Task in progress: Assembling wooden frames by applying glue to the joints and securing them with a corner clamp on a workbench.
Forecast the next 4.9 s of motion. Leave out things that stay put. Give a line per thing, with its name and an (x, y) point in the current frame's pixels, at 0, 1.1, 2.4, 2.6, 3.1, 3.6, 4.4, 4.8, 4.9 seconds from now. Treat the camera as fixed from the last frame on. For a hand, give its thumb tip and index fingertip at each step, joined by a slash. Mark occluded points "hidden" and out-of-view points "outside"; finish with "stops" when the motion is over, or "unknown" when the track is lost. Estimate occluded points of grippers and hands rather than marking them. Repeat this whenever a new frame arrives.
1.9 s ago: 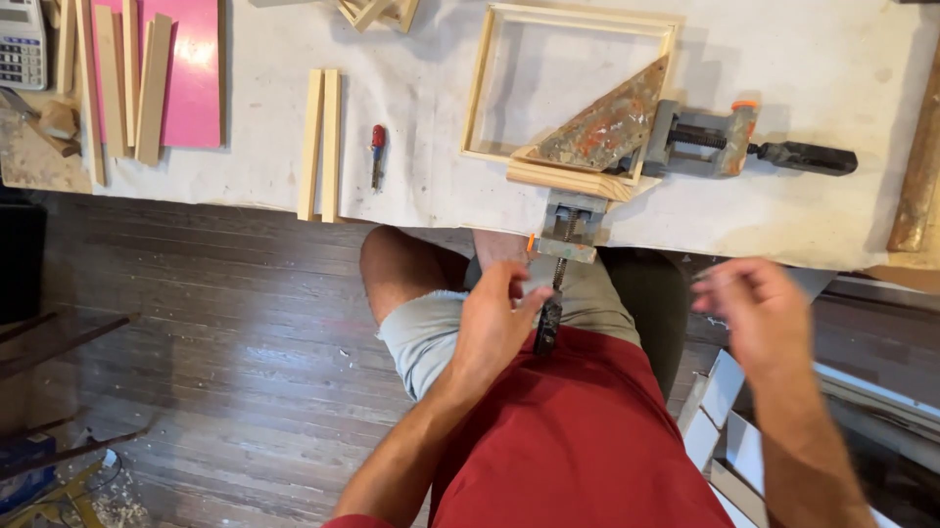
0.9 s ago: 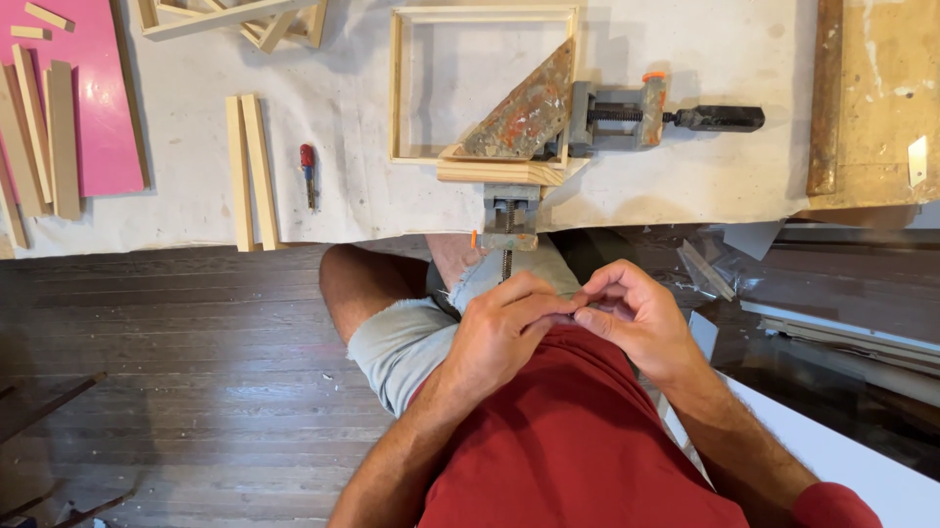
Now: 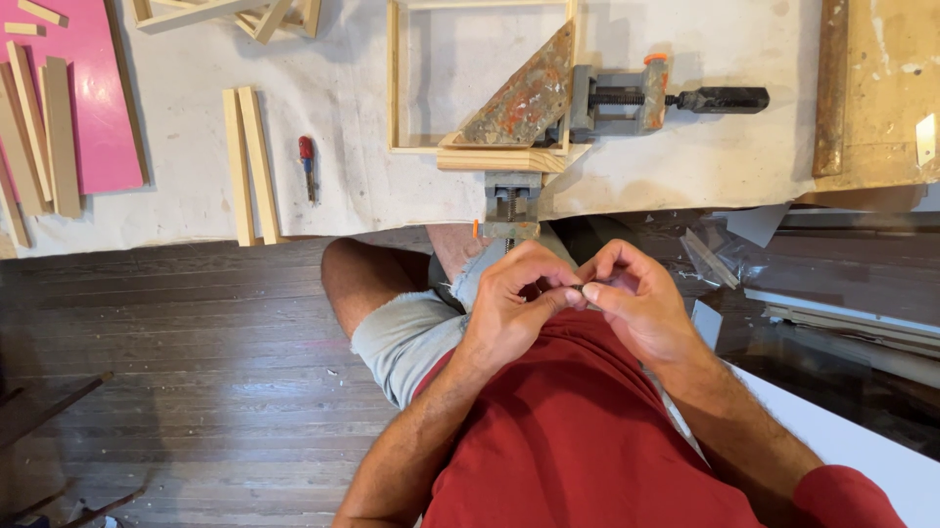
wooden-handled hammer: (831, 73) (831, 73) (831, 73) (831, 73) (831, 73) (831, 73) (831, 79) (851, 153) (864, 200)
small metal staple: (579, 290) (571, 284) hidden hidden (562, 139) (562, 131) (563, 139) hidden hidden
left hand: (583, 289)/(578, 283) (568, 280)/(568, 280) (540, 167)/(538, 169) (554, 152)/(554, 155) (547, 136)/(557, 148) (546, 131)/(558, 144) (543, 143)/(555, 153) (547, 147)/(555, 159) (547, 151)/(552, 161)
right hand: (580, 293)/(601, 275) (572, 287)/(571, 285) (581, 220)/(581, 202) (616, 212)/(620, 197) (624, 202)/(629, 191) (623, 206)/(630, 194) (810, 105)/(828, 120) unknown

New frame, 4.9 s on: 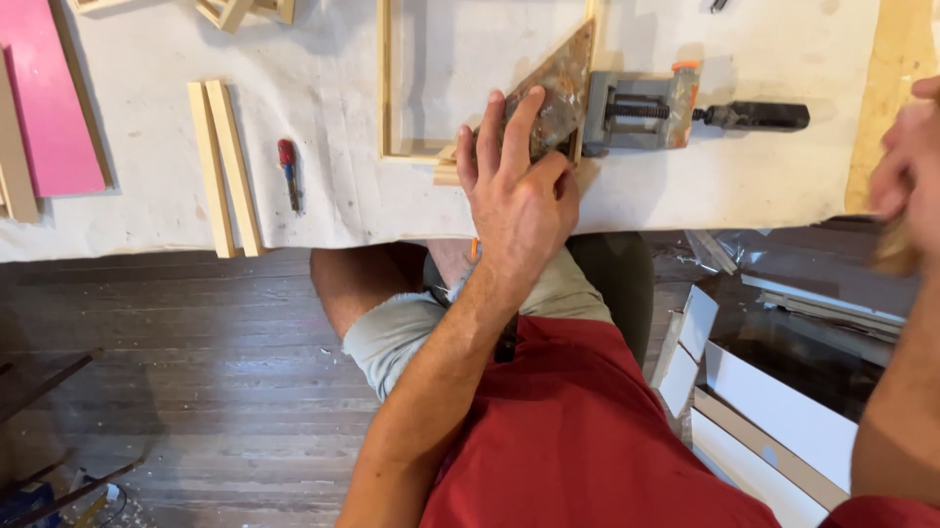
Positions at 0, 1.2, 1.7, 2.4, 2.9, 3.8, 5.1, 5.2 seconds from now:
wooden-handled hammer: (899, 242) (653, 247) (647, 240) (663, 241) (668, 230) (635, 238) (813, 145) (879, 97)
left hand: (555, 171)/(560, 184) (553, 174)/(561, 179) (556, 173)/(562, 177) (540, 152)/(511, 75) (542, 150)/(513, 73) (542, 150)/(512, 75) (532, 155)/(502, 82) (512, 170)/(481, 127)
right hand: (889, 122)/(885, 145) (681, 347)/(685, 284) (672, 341)/(679, 279) (685, 343)/(694, 279) (690, 348)/(701, 291) (671, 340)/(671, 277) (800, 253)/(845, 194) (854, 208)/(907, 152)

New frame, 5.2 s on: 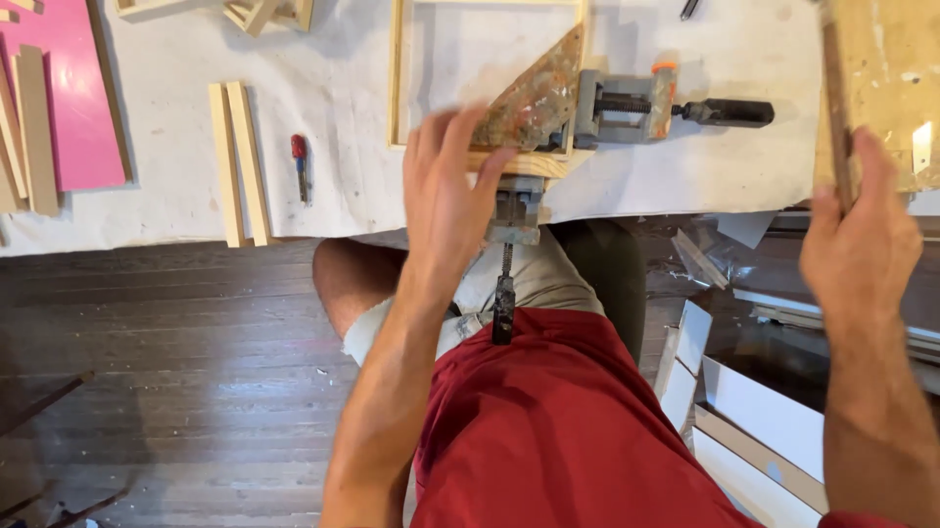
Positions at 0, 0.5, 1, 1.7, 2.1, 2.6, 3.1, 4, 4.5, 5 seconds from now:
rectangular wooden frame: (485, 69) (506, 70) (523, 93) (489, 90) stops
grey metal corner clamp: (555, 144) (557, 155) (544, 185) (545, 188) (532, 177) (531, 181) (526, 180) (522, 184) (518, 174) (511, 174)
paint-stained triangular block: (540, 100) (545, 108) (541, 138) (513, 141) (513, 141) (513, 141) (513, 141) (513, 141) (513, 141) (500, 118)
mitred wooden spacer block: (526, 164) (495, 158) (483, 171) (455, 181) stops
left hand: (512, 154)/(484, 115) (483, 298)/(468, 292) (436, 283)/(431, 272) (446, 321)/(416, 285) (408, 316)/(384, 296) (377, 296)/(397, 298) (413, 320)/(394, 298) (496, 244)/(428, 197) (495, 222)/(459, 167) (490, 219)/(460, 165)
right hand: (822, 187)/(862, 133) (705, 183)/(719, 157) (644, 235)/(670, 222) (705, 227)/(685, 238) (694, 232)/(686, 246) (698, 235)/(683, 243) (693, 243)/(689, 244) (566, 212)/(602, 142) (549, 192)/(587, 113) (520, 158)/(519, 49)

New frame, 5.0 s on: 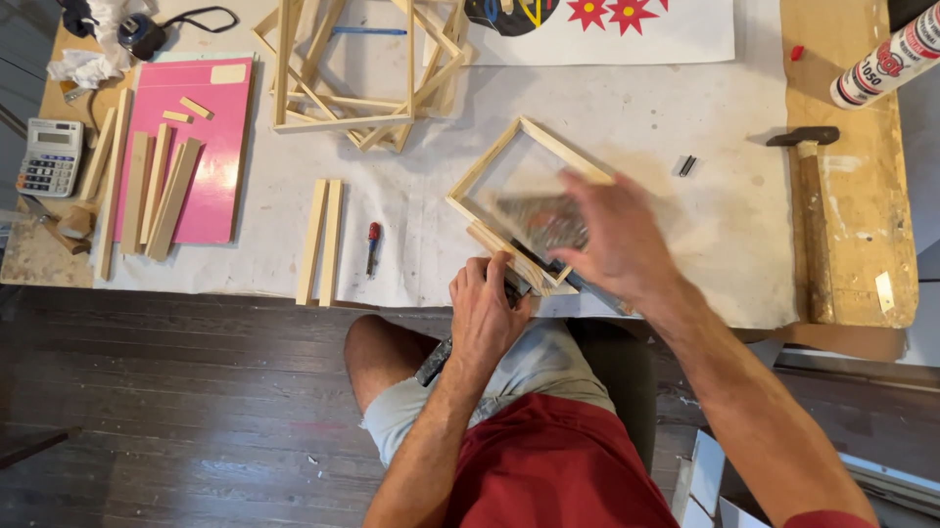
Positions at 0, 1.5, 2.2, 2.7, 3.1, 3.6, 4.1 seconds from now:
rectangular wooden frame: (532, 197) (603, 203) (613, 342) (623, 349) (551, 282) (423, 290) (365, 302)
paint-stained triangular block: (546, 223) (699, 232) stops
left hand: (524, 304)/(506, 257) (503, 207)/(514, 172) (546, 342)/(552, 315) (550, 346)/(558, 319) (570, 382)/(546, 367) (462, 368)/(439, 359) (426, 357)/(419, 334)
right hand: (557, 255)/(565, 179) (718, 267)/(753, 229) (592, 278)/(605, 239) (581, 319)/(579, 271) (608, 425)/(607, 362) (615, 313)/(616, 276) (548, 310)/(544, 284)

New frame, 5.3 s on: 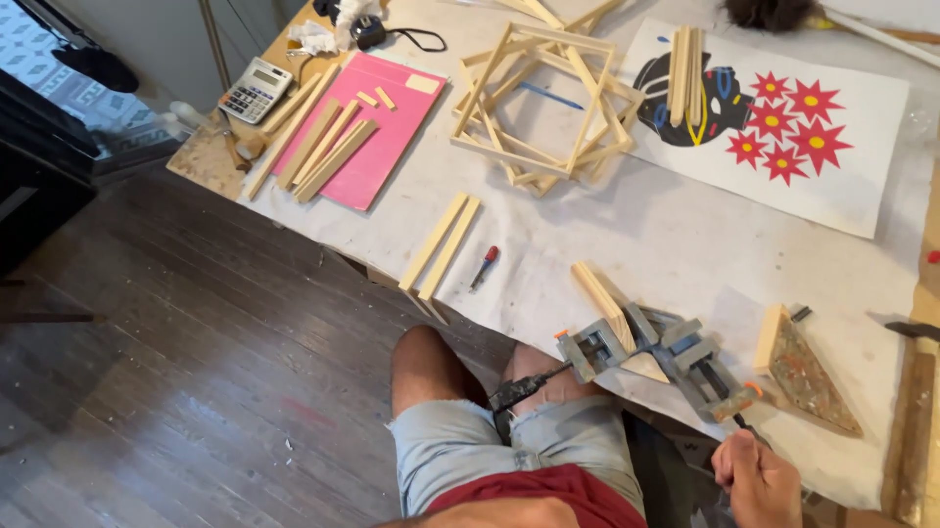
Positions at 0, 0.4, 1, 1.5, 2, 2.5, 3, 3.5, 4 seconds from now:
rectangular wooden frame: hidden (653, 454) (673, 453) (669, 455) (657, 442) (678, 448) (646, 342) (521, 91) (550, 107)
grey metal corner clamp: (649, 337) (693, 362) stops
right hand: (745, 422)/(730, 480) outside/(920, 392) (635, 342)/(637, 310) (662, 375)/(641, 329) (753, 343)/(747, 329) (655, 340)/(658, 338) (890, 382)/(884, 445) (835, 465)/(820, 484) (827, 499)/outside

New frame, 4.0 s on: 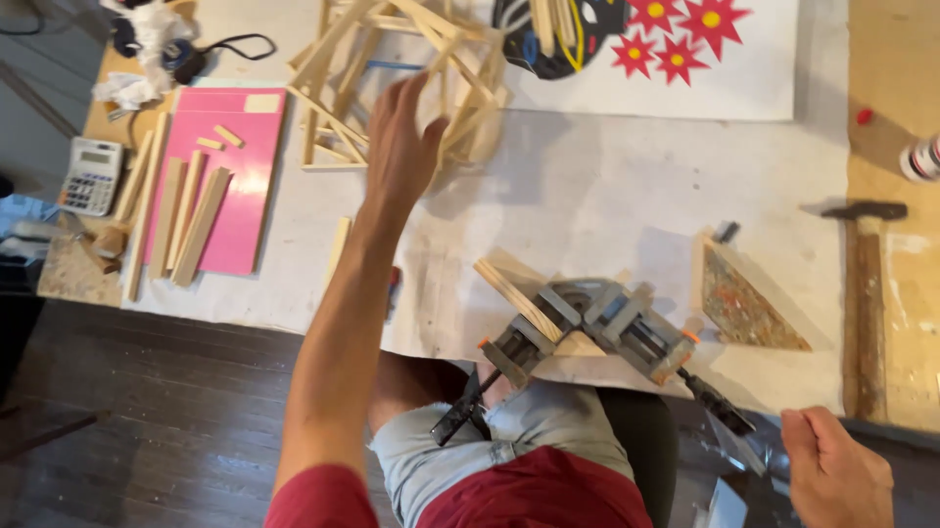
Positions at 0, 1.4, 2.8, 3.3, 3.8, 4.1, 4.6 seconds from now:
rectangular wooden frame: (394, 81) (383, 115) (383, 115) (383, 115) (383, 115) (383, 115) hidden
small metal blade: hidden (938, 383) (903, 402) (914, 385) (886, 372) (711, 469) outside
left hand: (446, 121)/(425, 74) (494, 428)/(491, 400) (511, 433)/(515, 417) (535, 443)/(539, 437) (547, 447)/(550, 437) (582, 476)/(581, 451) (582, 524)/outside
right hand: (793, 414)/(797, 443) (902, 397)/(930, 396) (865, 392)/(869, 388) (911, 394)/(930, 403) (897, 391)/(904, 388) (685, 450)/(680, 445) (584, 517)/(576, 516)

